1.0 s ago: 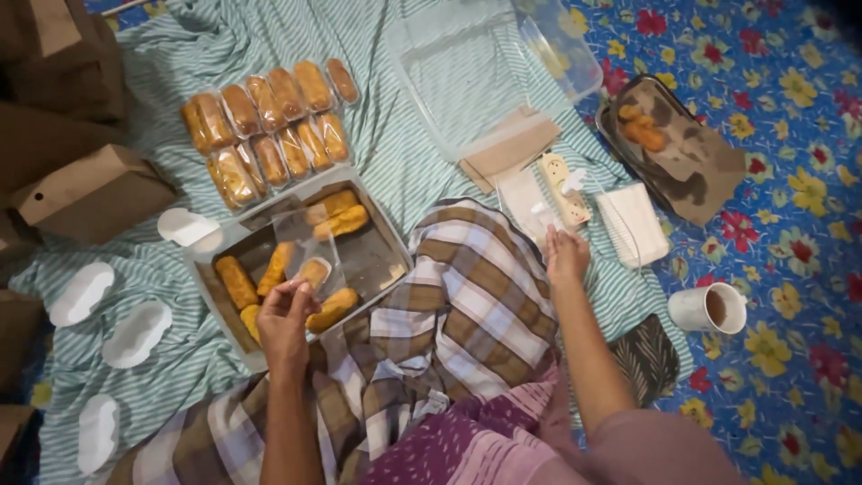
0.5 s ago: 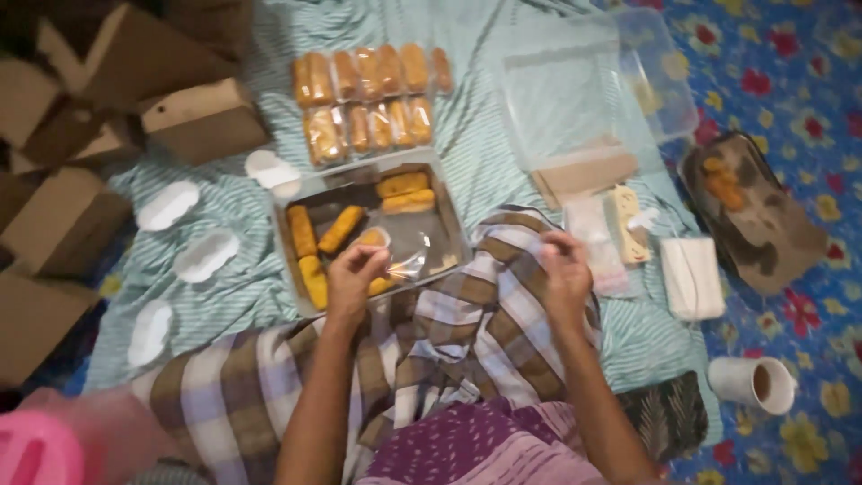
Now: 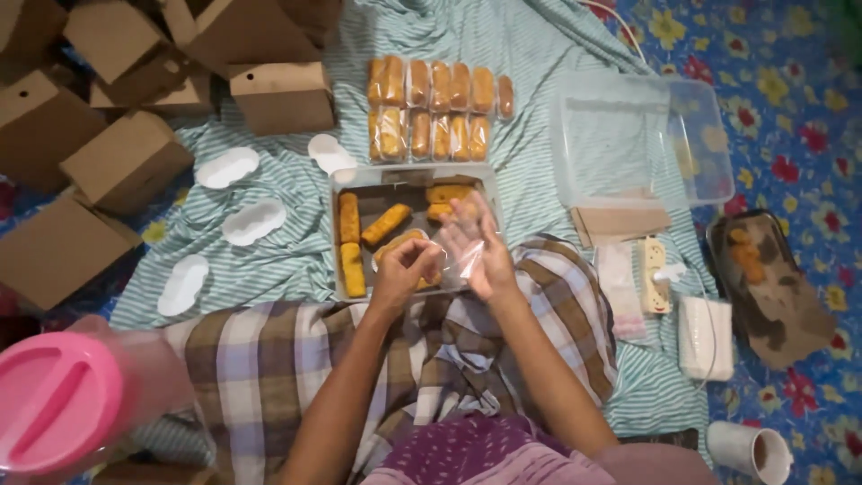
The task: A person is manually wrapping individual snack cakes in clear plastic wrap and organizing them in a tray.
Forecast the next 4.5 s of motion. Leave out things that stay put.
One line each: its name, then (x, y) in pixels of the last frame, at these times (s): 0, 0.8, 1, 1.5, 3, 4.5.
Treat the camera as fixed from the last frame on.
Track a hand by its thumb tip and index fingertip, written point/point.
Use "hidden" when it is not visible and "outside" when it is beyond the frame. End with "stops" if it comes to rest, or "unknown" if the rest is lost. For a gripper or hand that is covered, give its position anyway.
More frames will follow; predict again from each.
clear plastic wrapper: (455, 251) (476, 243) (481, 242) (480, 247) (512, 245) (520, 241)
golden snack cake in white paper liner: (397, 247) (397, 247) (397, 247) (397, 247) (402, 248) (443, 276)
left hand: (439, 248)/(438, 249) (445, 258)/(440, 254) (435, 247)/(436, 244) (450, 258)/(445, 257) (409, 265)/(393, 244) (452, 301)/(444, 277)
right hand: (485, 214)/(475, 191) (492, 222)/(476, 204) (500, 215)/(485, 200) (498, 221)/(484, 207) (527, 222)/(511, 213) (538, 218)/(519, 203)

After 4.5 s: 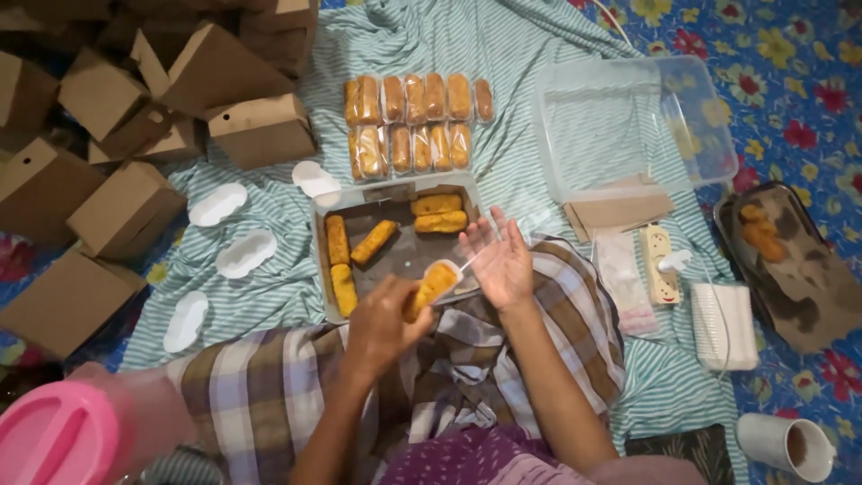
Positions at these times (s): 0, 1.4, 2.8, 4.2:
clear plastic wrapper: (498, 245) (470, 252) (467, 262) (443, 254)
golden snack cake in white paper liner: (432, 287) (446, 290) (455, 270) (437, 262)
left hand: (430, 315)/(420, 290) (448, 309)/(441, 286) (446, 309)/(433, 286) (438, 303)/(421, 289)
right hand: (514, 220)/(494, 207) (472, 253)/(446, 261) (482, 237)/(466, 228) (461, 235)/(430, 222)

